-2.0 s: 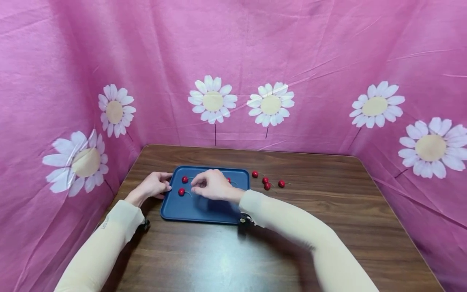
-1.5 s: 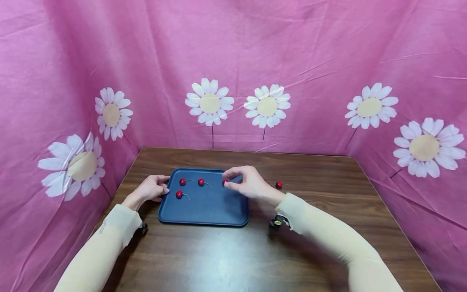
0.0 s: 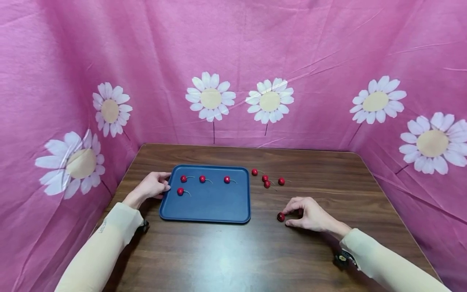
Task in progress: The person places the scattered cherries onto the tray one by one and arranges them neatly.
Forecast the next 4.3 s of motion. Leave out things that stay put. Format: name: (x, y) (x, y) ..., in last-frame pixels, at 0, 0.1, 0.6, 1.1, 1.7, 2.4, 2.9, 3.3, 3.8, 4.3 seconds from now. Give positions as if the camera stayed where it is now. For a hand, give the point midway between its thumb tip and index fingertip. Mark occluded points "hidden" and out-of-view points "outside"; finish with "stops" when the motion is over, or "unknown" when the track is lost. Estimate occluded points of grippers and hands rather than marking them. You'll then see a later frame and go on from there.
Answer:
dark red cherry: (281, 217) (281, 217) (280, 217) (279, 215) (272, 203) (251, 185) (228, 183) (212, 186) (202, 191) (200, 192)
right hand: (289, 222) (289, 222) (289, 220) (289, 218) (281, 208) (259, 188) (235, 185) (219, 188) (209, 192) (208, 194)

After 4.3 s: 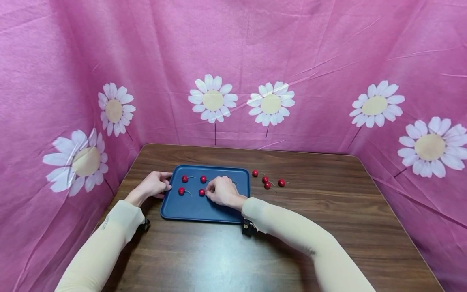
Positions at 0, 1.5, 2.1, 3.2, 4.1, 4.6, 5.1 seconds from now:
right hand: (209, 194) (215, 190) (253, 182) (290, 185) (288, 185) (289, 185) (284, 185)

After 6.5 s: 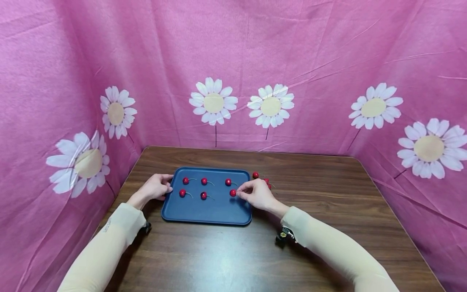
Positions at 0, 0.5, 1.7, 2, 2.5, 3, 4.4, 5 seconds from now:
right hand: (241, 196) (236, 198) (236, 200) (237, 200) (241, 194) (265, 188) (275, 191) (273, 192)

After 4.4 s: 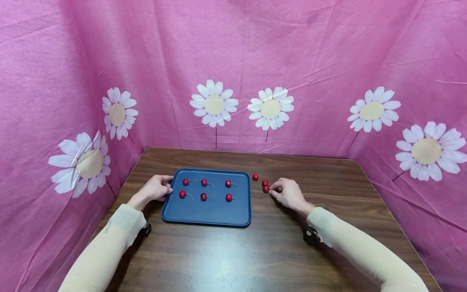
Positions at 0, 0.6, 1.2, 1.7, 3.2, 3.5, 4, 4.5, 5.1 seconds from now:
red cherry: (266, 189) (264, 189) (264, 184) (255, 185) (193, 211) (184, 215) (179, 213) stops
right hand: (275, 193) (273, 193) (273, 188) (264, 189) (200, 215) (190, 219) (184, 217) stops

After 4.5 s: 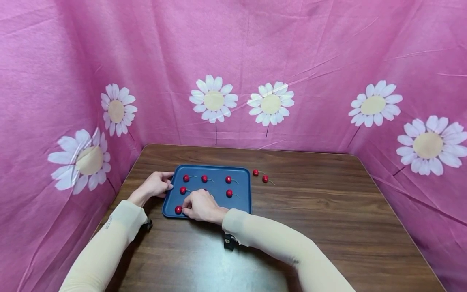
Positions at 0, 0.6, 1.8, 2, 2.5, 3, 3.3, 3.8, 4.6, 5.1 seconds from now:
red cherry: (266, 178) (266, 178) (266, 178) (266, 178) (266, 178) (265, 180) (265, 180) (264, 179) (259, 176) (245, 180)
right hand: (184, 213) (186, 214) (250, 181) (262, 178) (272, 181) (273, 182) (274, 183) (271, 180) (267, 180) (253, 183)

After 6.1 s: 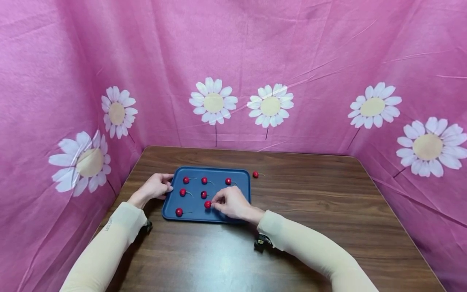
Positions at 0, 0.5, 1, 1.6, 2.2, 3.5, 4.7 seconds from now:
right hand: (215, 207) (211, 214) (210, 215) (217, 206) (249, 179) (262, 175) (258, 182)

